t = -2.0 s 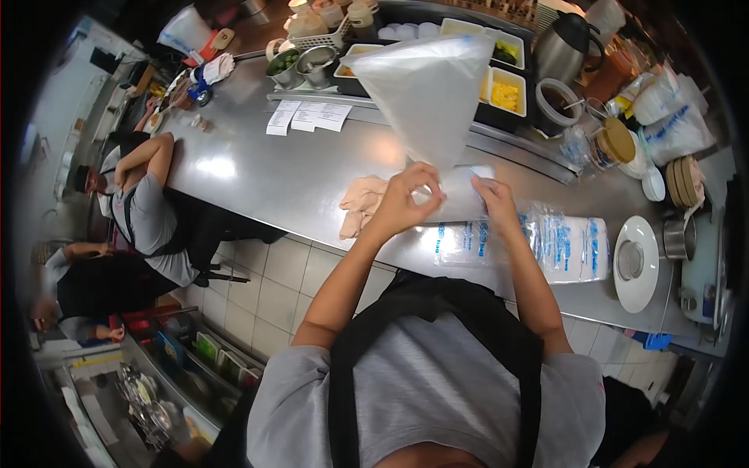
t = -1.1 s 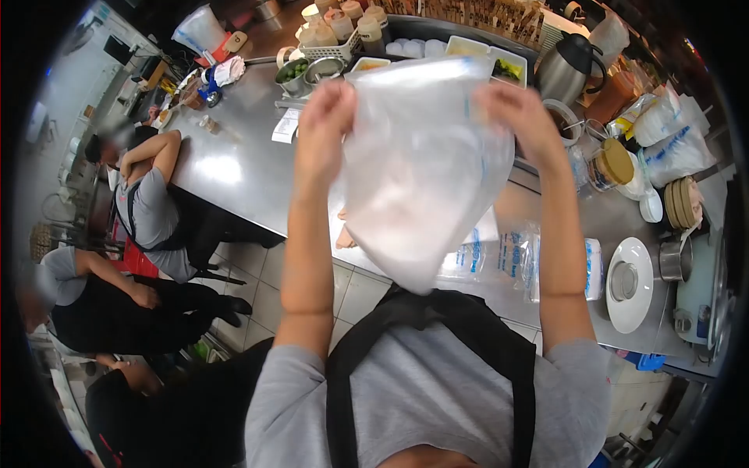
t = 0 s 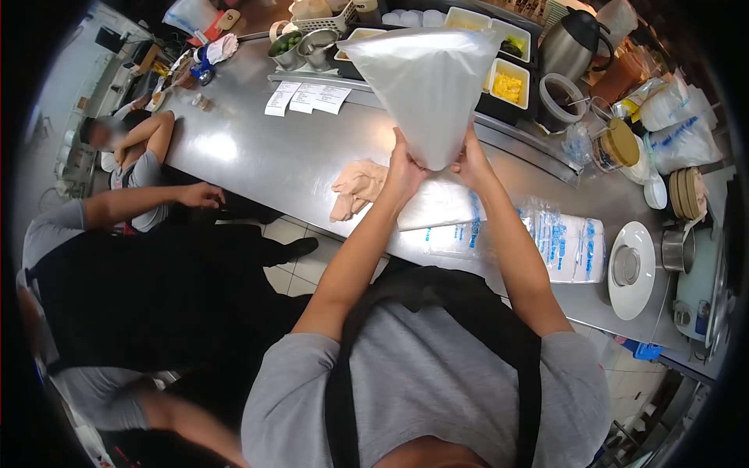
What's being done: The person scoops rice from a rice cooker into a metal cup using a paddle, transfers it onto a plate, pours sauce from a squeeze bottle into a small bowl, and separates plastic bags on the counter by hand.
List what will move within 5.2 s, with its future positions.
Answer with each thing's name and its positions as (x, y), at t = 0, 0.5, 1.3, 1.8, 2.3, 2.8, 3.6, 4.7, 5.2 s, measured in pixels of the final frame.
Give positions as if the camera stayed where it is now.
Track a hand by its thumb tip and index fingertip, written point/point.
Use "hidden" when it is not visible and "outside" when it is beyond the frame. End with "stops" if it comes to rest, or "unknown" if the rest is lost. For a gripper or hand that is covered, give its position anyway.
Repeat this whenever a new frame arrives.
clear plastic bag: (431, 96) (425, 75) (425, 75) hidden hidden hidden hidden hidden hidden
clear plastic bag: (440, 205) (455, 185) (426, 159) (443, 114) (441, 95) (443, 92) (447, 102) (447, 95) (451, 102)
left hand: (399, 134)/(419, 134) (424, 178)/(422, 172) (378, 128)/(381, 126) (380, 70)/(392, 71) (405, 121)/(407, 123) (407, 123)/(416, 129) (410, 148)/(426, 141) (410, 151)/(426, 145) (412, 157)/(407, 145)
right hand: (466, 120)/(449, 128) (483, 176)/(485, 169) (488, 107)/(483, 109) (488, 54)/(483, 58) (476, 108)/(471, 107) (479, 115)/(471, 118) (483, 145)/(470, 145) (471, 152)/(445, 153) (479, 154)/(477, 150)

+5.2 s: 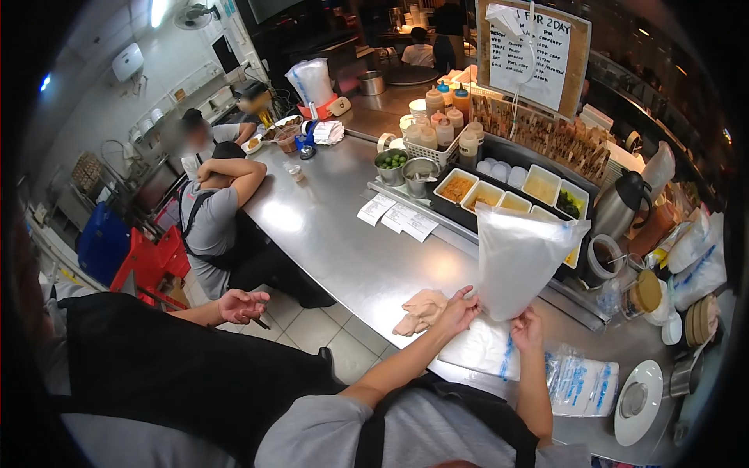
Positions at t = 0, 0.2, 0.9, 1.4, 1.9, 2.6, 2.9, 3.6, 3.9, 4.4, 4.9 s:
left hand: (475, 297)/(472, 285) (475, 295)/(471, 285) (475, 296)/(469, 285) (474, 294)/(472, 283) (480, 286)/(481, 283) (486, 295)/(478, 267) (498, 318)/(504, 262) (481, 312)/(480, 277) (431, 303)/(429, 301) (465, 324)/(465, 302) (491, 336)/(490, 310)
right hand: (528, 303)/(528, 299) (527, 302)/(527, 298) (532, 302)/(533, 292) (536, 291)/(531, 288) (530, 283)/(521, 286) (535, 290)/(540, 277) (499, 315)/(519, 284) (508, 332)/(517, 317) (451, 316)/(452, 302) (483, 328)/(484, 319) (509, 335)/(512, 320)

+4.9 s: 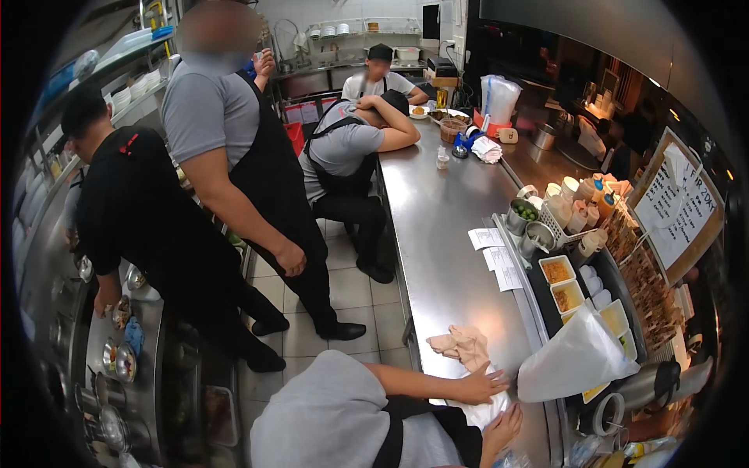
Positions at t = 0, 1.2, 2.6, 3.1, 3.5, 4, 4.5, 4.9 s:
clear plastic bag: (486, 407) (507, 414) (571, 377) (572, 369) stops
left hand: (492, 403)/(508, 383) (515, 396)/(515, 393) (584, 315)/(581, 319) (535, 361)/(533, 361) (536, 360)/(535, 364) (533, 372)/(539, 379) (533, 372)/(537, 379) (521, 375)/(527, 374)
right hand: (504, 413)/(516, 404) (539, 423)/(531, 425) (621, 357)/(616, 358) (580, 379)/(574, 376) (579, 385)/(573, 380) (550, 408)/(543, 402) (554, 412)/(547, 400) (539, 411)/(539, 402)

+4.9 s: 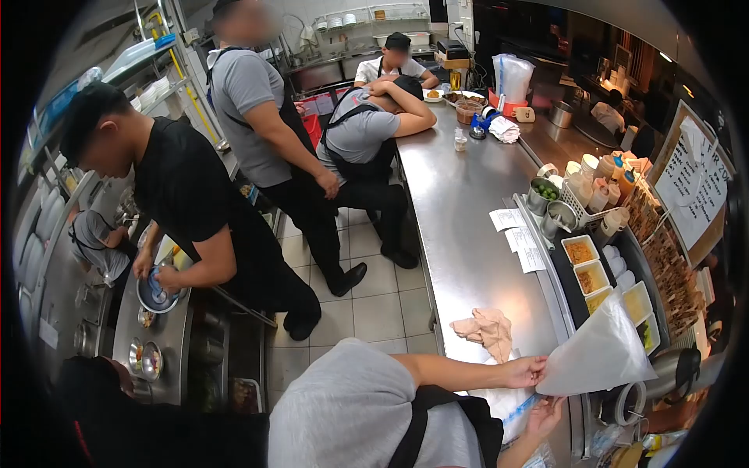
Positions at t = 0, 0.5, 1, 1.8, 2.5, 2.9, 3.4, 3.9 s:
clear plastic bag: (506, 407) (506, 407) (506, 407) (501, 382) (511, 399) (569, 383) (630, 371) (608, 360)
left hand: (545, 359)/(550, 359) (544, 370)/(548, 361) (491, 332)/(497, 320) (494, 394)/(512, 376) (531, 392)/(532, 389) (559, 372)/(553, 372) (630, 296)/(627, 296) (569, 348)/(569, 344)
right hand: (562, 398)/(562, 389) (565, 399)/(570, 389) (553, 405)/(553, 404) (523, 402)/(533, 396) (550, 409)/(547, 404) (574, 410)/(566, 410) (649, 377)/(647, 374) (584, 380)/(581, 377)

